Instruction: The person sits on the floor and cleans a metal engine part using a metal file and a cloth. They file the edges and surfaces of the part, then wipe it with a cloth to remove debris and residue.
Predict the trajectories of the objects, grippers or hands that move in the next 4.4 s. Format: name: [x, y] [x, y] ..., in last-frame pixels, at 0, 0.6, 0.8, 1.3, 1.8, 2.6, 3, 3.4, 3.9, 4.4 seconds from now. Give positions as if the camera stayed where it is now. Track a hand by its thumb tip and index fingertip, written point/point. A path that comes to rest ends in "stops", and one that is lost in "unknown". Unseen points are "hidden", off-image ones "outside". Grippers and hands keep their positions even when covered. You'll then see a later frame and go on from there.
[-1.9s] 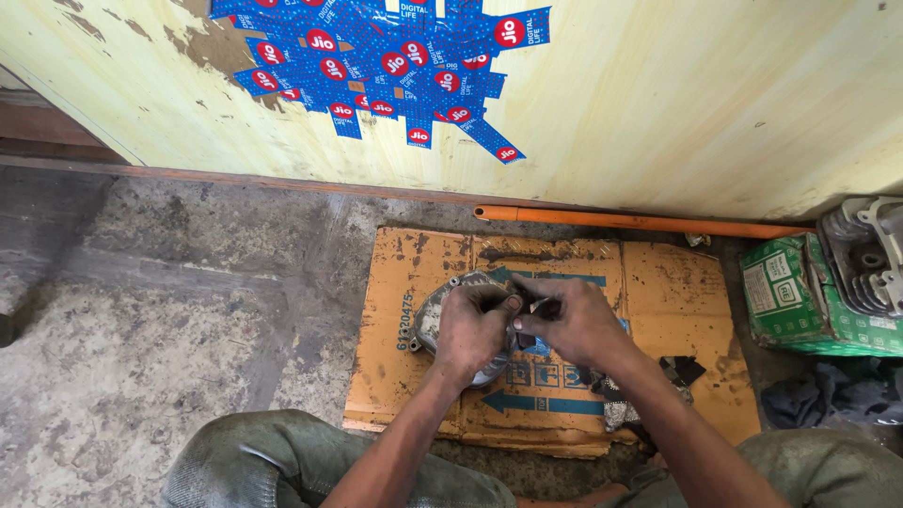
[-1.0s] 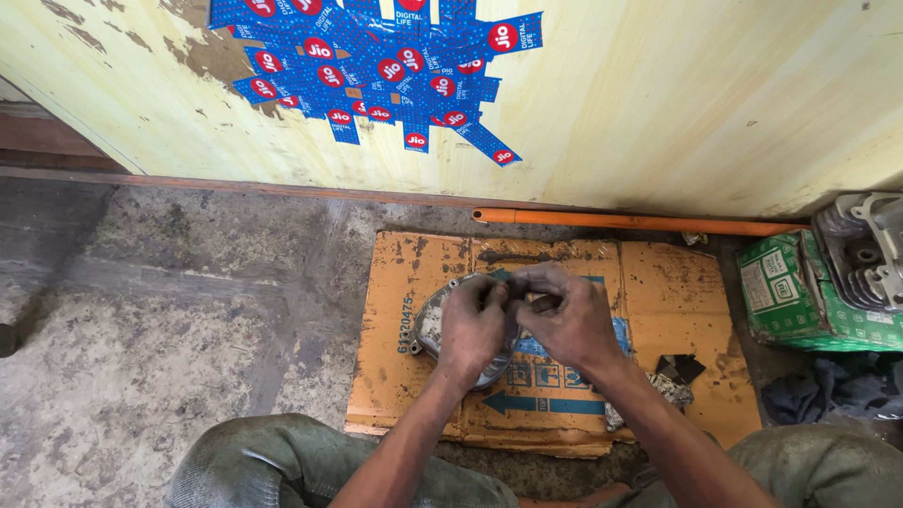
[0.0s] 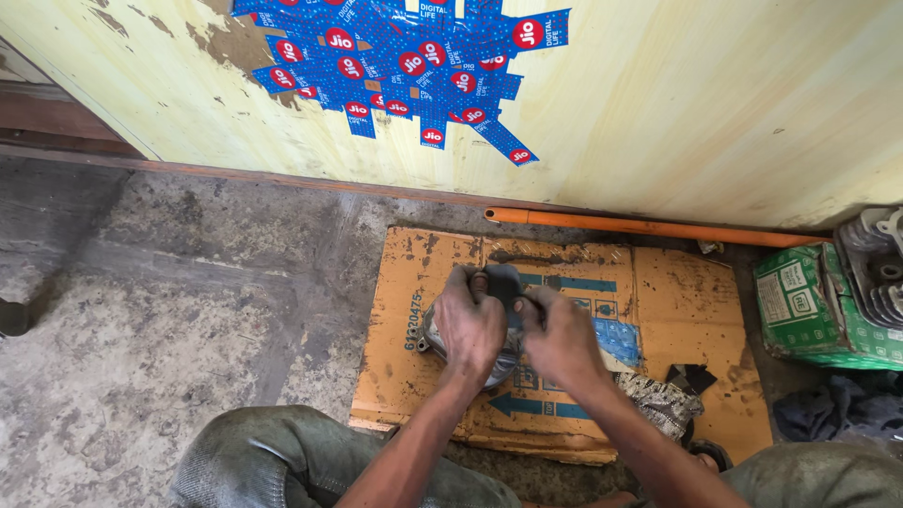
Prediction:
dark grey sandpaper piece: [505, 291] [518, 304] [522, 307] [530, 316] [516, 298] [498, 300] [510, 305] [515, 311] [497, 286] [507, 319]
left hand: [476, 284]/[485, 286] [507, 285]/[530, 306] [515, 299]/[530, 321] [536, 337]/[527, 343] [498, 272]/[480, 298] [477, 284]/[466, 274] [467, 279]/[461, 276] [467, 287]/[459, 282] [467, 290]/[459, 277] [465, 288]/[454, 275]
right hand: [524, 312]/[523, 314] [532, 290]/[521, 299] [535, 291]/[524, 296] [533, 301]/[532, 294] [537, 322]/[516, 298] [510, 327]/[502, 283] [503, 332]/[499, 286] [507, 323]/[506, 276] [490, 290]/[500, 277] [504, 320]/[506, 277]

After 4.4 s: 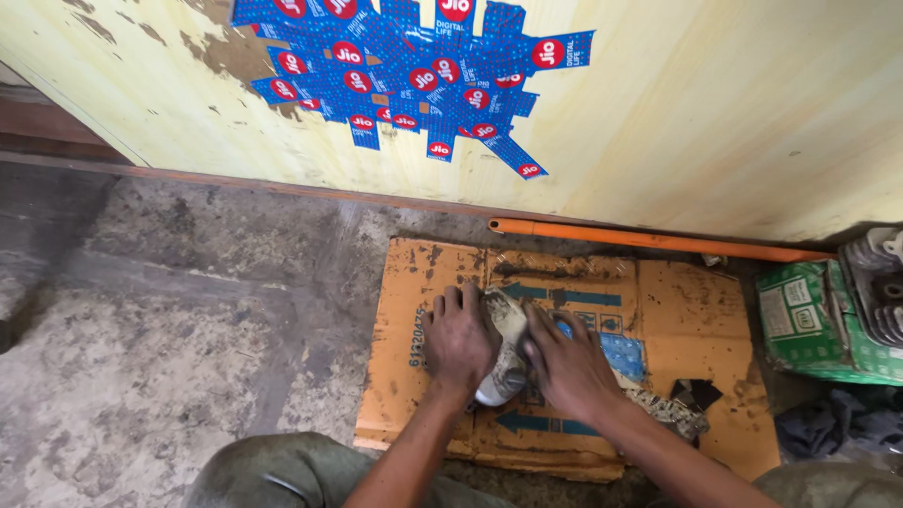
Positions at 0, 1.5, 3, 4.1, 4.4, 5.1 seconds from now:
dark grey sandpaper piece: [526, 336] [489, 288] [505, 308] [519, 318] stops
left hand: [484, 304]/[472, 290] [477, 304]/[467, 301] stops
right hand: [524, 337]/[525, 291] [487, 279]/[490, 282] [497, 303]/[515, 307] [507, 308]/[517, 314] stops

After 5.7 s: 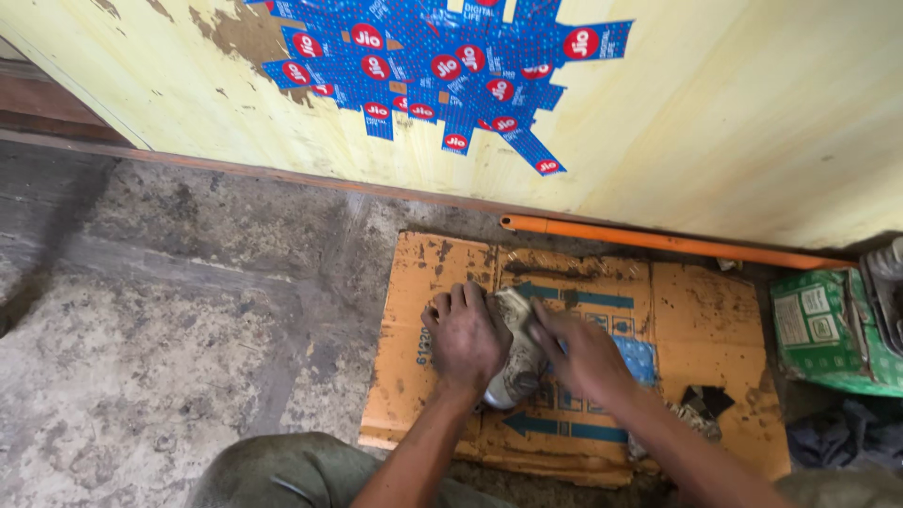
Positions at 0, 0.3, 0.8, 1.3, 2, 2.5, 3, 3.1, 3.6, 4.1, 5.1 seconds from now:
dark grey sandpaper piece: [540, 330] [512, 302] [530, 330] [498, 292] [507, 291] [533, 329] [535, 326] [538, 308] [542, 378] [548, 318] [552, 332]
left hand: [492, 300]/[478, 300] [487, 296]/[476, 296] [488, 298]/[473, 293] [485, 301]/[475, 295] [486, 291]/[477, 297] [485, 286]/[481, 295] [492, 282]/[479, 290] [492, 285]/[480, 290] [500, 287]/[482, 289] [502, 292]/[483, 293] [554, 386]/[487, 285]
right hand: [530, 327]/[527, 296] [524, 320]/[512, 280] [529, 345]/[524, 303] [509, 310]/[503, 275] [509, 309]/[512, 284] [532, 338]/[529, 305] [540, 345]/[547, 309] [546, 330]/[550, 294] [552, 442]/[555, 354] [547, 395]/[563, 306] [562, 362]/[554, 321]

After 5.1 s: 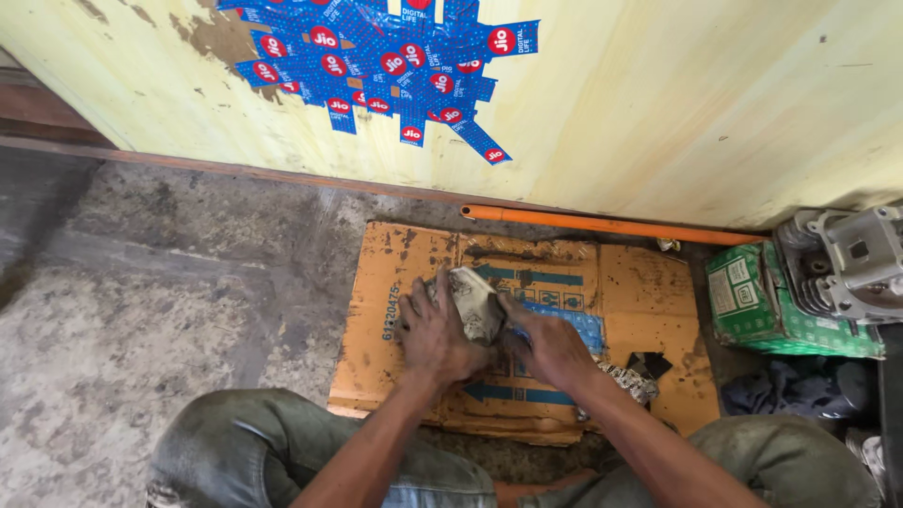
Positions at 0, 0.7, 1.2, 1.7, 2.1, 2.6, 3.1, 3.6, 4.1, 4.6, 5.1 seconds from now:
silver metal engine cover: [470, 313] [486, 320] [490, 324] [485, 329] [492, 327] [493, 324] [492, 323] [482, 313] [471, 307] [468, 308] [478, 314]
dark grey sandpaper piece: [501, 309] [516, 292] [511, 303] [504, 302] [514, 308] [511, 309] [509, 314] [498, 316] [477, 288] [482, 286] [499, 319]
left hand: [499, 355]/[437, 265] [483, 275]/[472, 273] [482, 258]/[479, 277] [473, 254]/[476, 286] [472, 258]/[477, 286] [474, 260]/[482, 280] [472, 257]/[479, 281] [457, 251]/[460, 294] [443, 256]/[463, 261] [436, 248]/[433, 241] [442, 250]/[436, 248]
right hand: [510, 336]/[503, 299] [526, 313]/[512, 288] [513, 321]/[499, 304] [511, 329]/[494, 313] [524, 319]/[501, 301] [516, 316]/[498, 305] [517, 323]/[497, 311] [533, 333]/[502, 314] [490, 324]/[467, 294] [477, 329]/[464, 290] [511, 341]/[477, 314]

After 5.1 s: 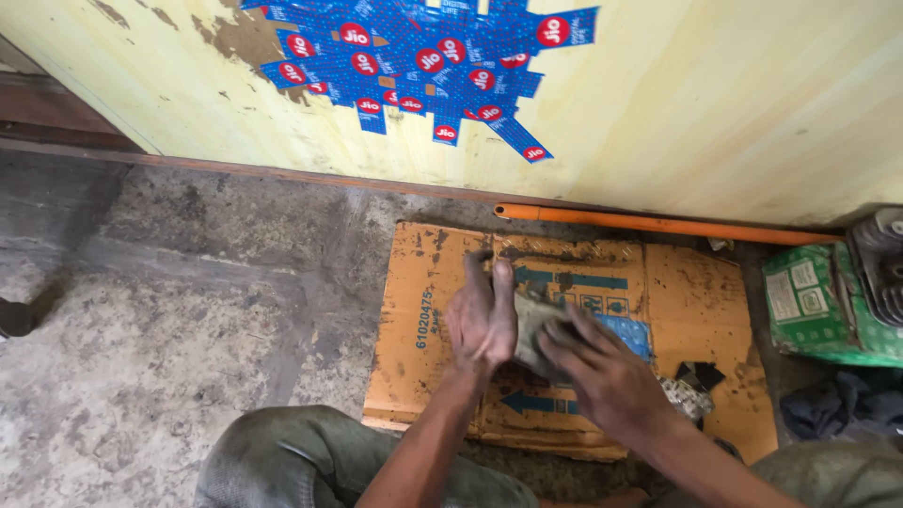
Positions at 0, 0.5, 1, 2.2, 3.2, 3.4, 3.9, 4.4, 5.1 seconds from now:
silver metal engine cover: [533, 332] [535, 325] [541, 325] [514, 313] [503, 299] [503, 303] [506, 303] [503, 288] [516, 277]
dark grey sandpaper piece: [557, 339] [556, 322] [590, 328] [558, 296] [546, 307] [551, 309] [537, 305] [522, 313] [562, 263]
left hand: [499, 264]/[487, 258] [557, 291]/[522, 281] [539, 279]/[507, 283] [483, 258]/[490, 261] [486, 249]/[488, 242] [478, 251]/[480, 246] [480, 257]/[482, 252] [459, 232]/[465, 245] [539, 295]/[455, 213]
right hand: [570, 363]/[535, 334] [576, 352]/[551, 327] [593, 342]/[582, 321] [567, 327]/[546, 294] [567, 335]/[536, 318] [555, 329]/[537, 302] [548, 325]/[530, 312] [545, 332]/[527, 306] [564, 286]/[562, 262]

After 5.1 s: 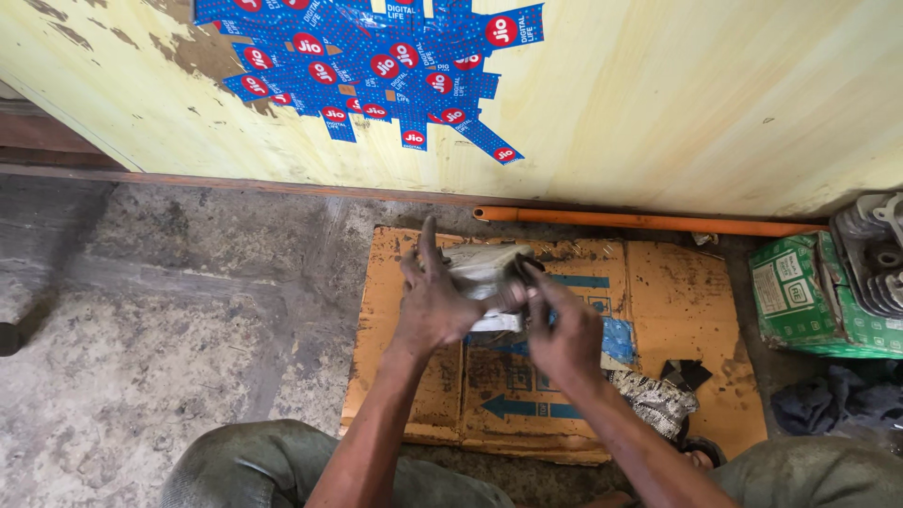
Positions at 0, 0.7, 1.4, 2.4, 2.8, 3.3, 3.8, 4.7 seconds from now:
silver metal engine cover: [483, 285] [481, 309] stops
dark grey sandpaper piece: [526, 270] [562, 268] [503, 295] [496, 268] [503, 288] [502, 293] [496, 272] [494, 267]
left hand: [506, 303]/[420, 224] [464, 327]/[454, 250] [479, 349]/[479, 238] [488, 330]/[490, 232] [484, 330]/[482, 226] [482, 324]/[472, 236] [487, 334]/[490, 242] [486, 330]/[488, 244]
right hand: [529, 293]/[527, 269] [564, 281]/[557, 266] [519, 332]/[489, 306] [505, 299]/[489, 271] [514, 320]/[494, 298] [508, 319]/[496, 290] [506, 304]/[494, 275] [504, 302]/[492, 275]

